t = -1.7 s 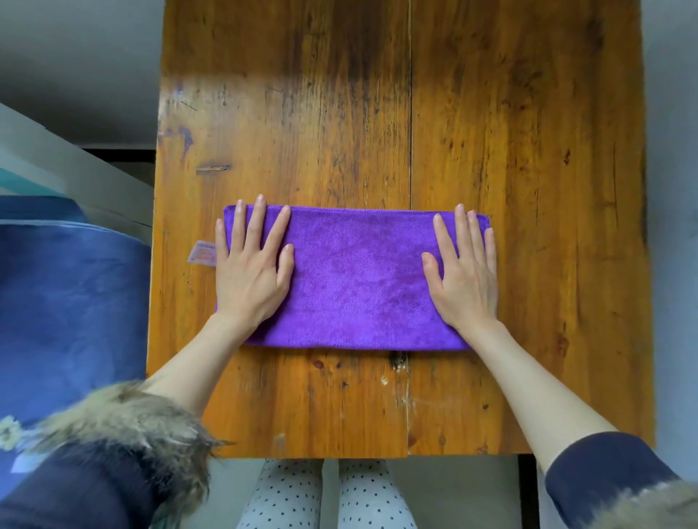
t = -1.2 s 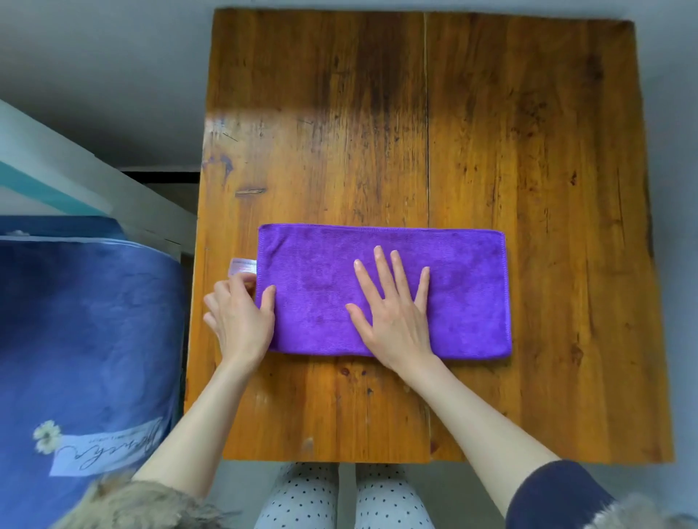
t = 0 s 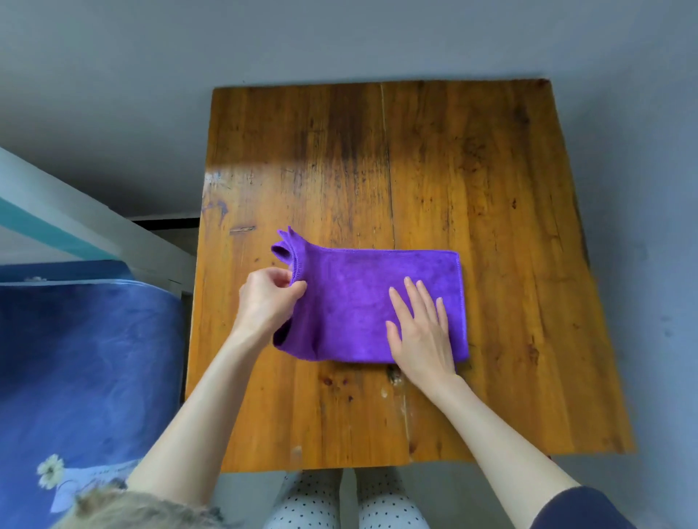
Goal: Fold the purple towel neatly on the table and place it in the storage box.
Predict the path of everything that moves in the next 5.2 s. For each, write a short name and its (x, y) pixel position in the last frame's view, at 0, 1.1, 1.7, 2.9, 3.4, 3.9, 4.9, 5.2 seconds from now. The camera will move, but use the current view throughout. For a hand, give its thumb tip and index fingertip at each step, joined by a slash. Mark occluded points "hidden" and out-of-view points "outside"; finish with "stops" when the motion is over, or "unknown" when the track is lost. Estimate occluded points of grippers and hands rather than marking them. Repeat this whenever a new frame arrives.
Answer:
purple towel: (365, 305) (417, 306) (410, 304) (411, 303) (418, 303) (418, 303) (419, 309) (403, 323)
left hand: (300, 281)/(302, 283) (405, 297)/(408, 287) (428, 332)/(412, 293) (433, 334)/(427, 304) (418, 312)/(420, 283) (407, 291)/(401, 262) (380, 315)/(367, 289) (358, 333)/(346, 304)
right hand: (390, 324)/(394, 293) (464, 307)/(457, 308) (450, 264)/(459, 262) (459, 310)/(456, 309) (464, 295)/(467, 266) (436, 287)/(441, 255) (445, 291)/(444, 292) (431, 299)/(427, 296)

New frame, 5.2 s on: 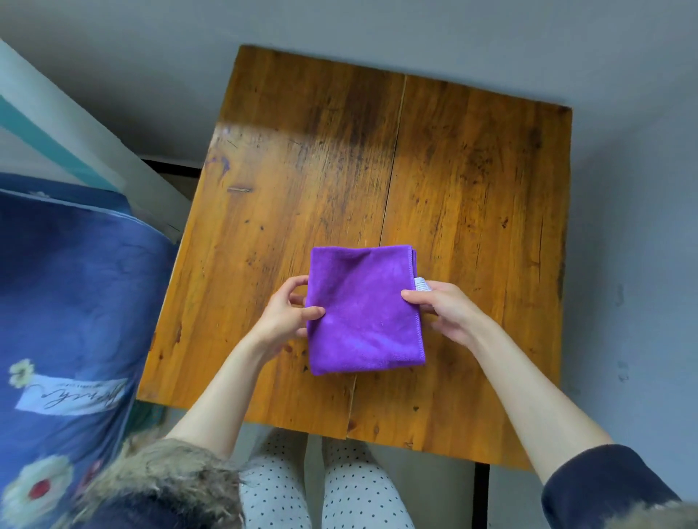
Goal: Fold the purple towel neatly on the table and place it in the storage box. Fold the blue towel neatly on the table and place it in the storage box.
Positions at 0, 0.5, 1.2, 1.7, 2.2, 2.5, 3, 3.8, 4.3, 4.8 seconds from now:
purple towel: (365, 310) (125, 362) outside outside outside outside outside stops
left hand: (323, 310)/(319, 281) (77, 380)/(59, 342) outside outside outside outside outside outside outside outside
right hand: (398, 294)/(396, 291) (179, 319)/(180, 308) outside outside outside outside outside outside outside outside

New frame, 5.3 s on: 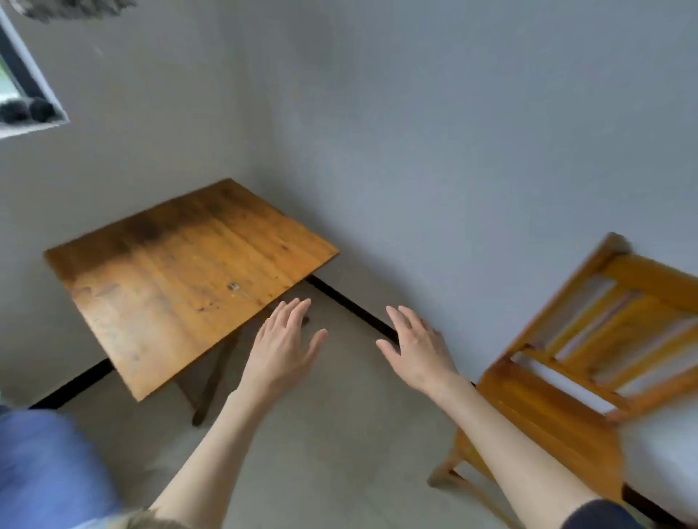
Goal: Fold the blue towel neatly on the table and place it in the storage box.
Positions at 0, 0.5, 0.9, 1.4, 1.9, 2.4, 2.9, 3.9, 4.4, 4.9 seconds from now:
blue towel: hidden outside outside outside outside outside outside outside outside (617, 476)
left hand: (326, 327)/(308, 296) (687, 392)/(666, 357) outside outside outside outside outside outside outside (607, 391)/(608, 395)
right hand: (380, 335)/(390, 302) outside outside outside outside outside outside outside outside outside

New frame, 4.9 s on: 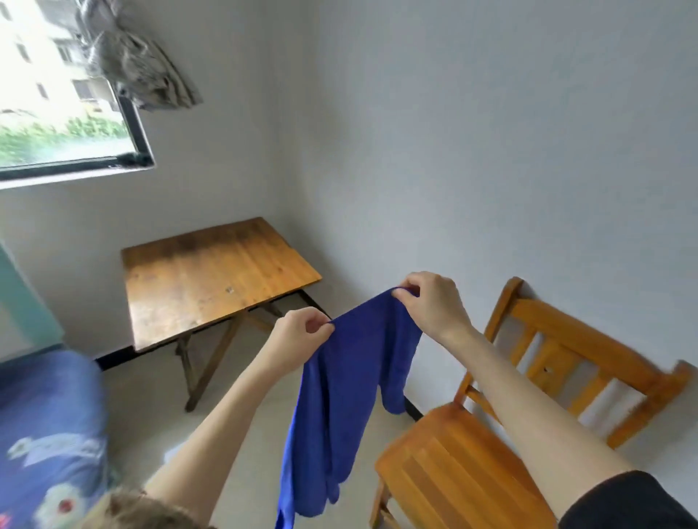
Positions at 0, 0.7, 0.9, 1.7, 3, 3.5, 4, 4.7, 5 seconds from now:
blue towel: (344, 393) (217, 261) (213, 243) (210, 252) (219, 281) (215, 285) stops
left hand: (329, 323)/(332, 328) (160, 242)/(163, 241) (149, 236)/(149, 235) (169, 233)/(169, 237) (164, 287)/(150, 283) (140, 282)/(138, 274) (172, 313)/(163, 299) (200, 296)/(200, 290) (224, 294)/(224, 289)
right hand: (397, 288)/(398, 300) (238, 180)/(237, 187) (237, 170)/(238, 176) (257, 201)/(258, 207) (209, 281)/(216, 265) (215, 281)/(219, 266) (190, 305)/(192, 297) (242, 278)/(247, 278) (259, 274)/(260, 270)

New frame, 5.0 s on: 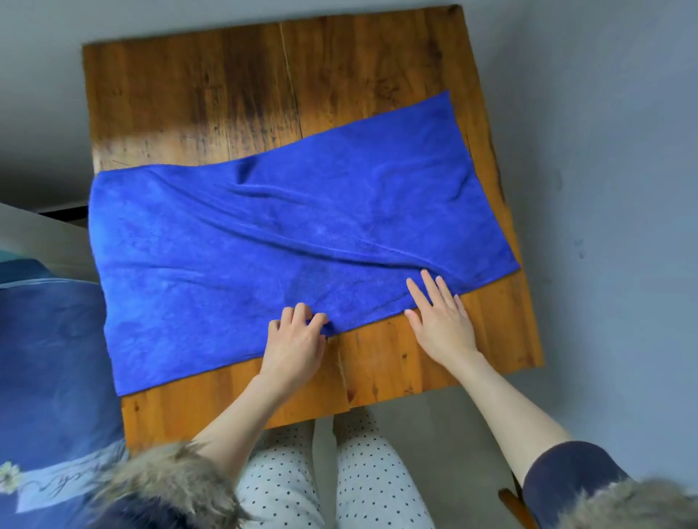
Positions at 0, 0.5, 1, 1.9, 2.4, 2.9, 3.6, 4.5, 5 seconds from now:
blue towel: (300, 245) (330, 267) (333, 262) (254, 254) (346, 240) (374, 237) (371, 292) (370, 301) (373, 289)
left hand: (315, 346)/(318, 328) (287, 329)/(292, 313) (124, 320)/(109, 318) (154, 248)/(141, 246) (375, 212)/(370, 206) (382, 240)/(386, 228) (331, 287)/(329, 296) (295, 198)/(308, 193) (314, 174)/(315, 162)
right hand: (407, 308)/(412, 275) (424, 313)/(432, 284) (253, 326)/(250, 278) (201, 285)/(189, 283) (382, 282)/(385, 292) (472, 290)/(466, 292) (468, 228)/(465, 227) (466, 228)/(466, 226) (476, 225)/(477, 226)

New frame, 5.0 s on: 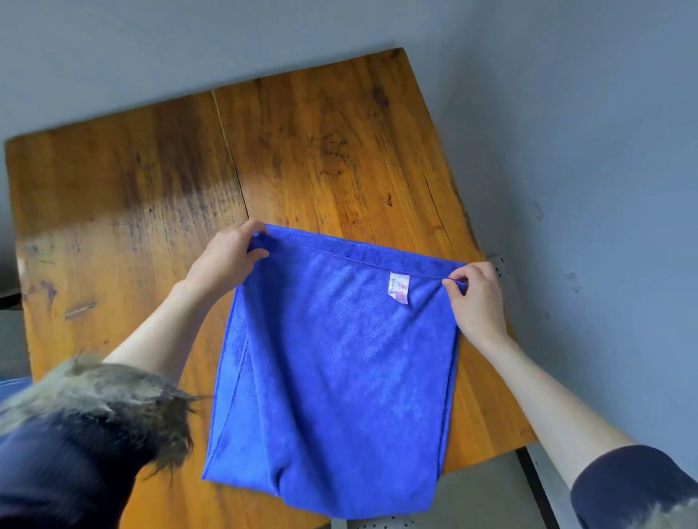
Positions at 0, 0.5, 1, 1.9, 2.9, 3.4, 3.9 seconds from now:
blue towel: (340, 371) (339, 367) (329, 363) hidden outside (3, 189) (151, 277)
left hand: (262, 248)/(263, 233) (265, 240)/(261, 236) (193, 222)/(182, 227) unknown
right hand: (449, 280)/(451, 281) (441, 276)/(442, 278) (462, 237)/(461, 241) unknown

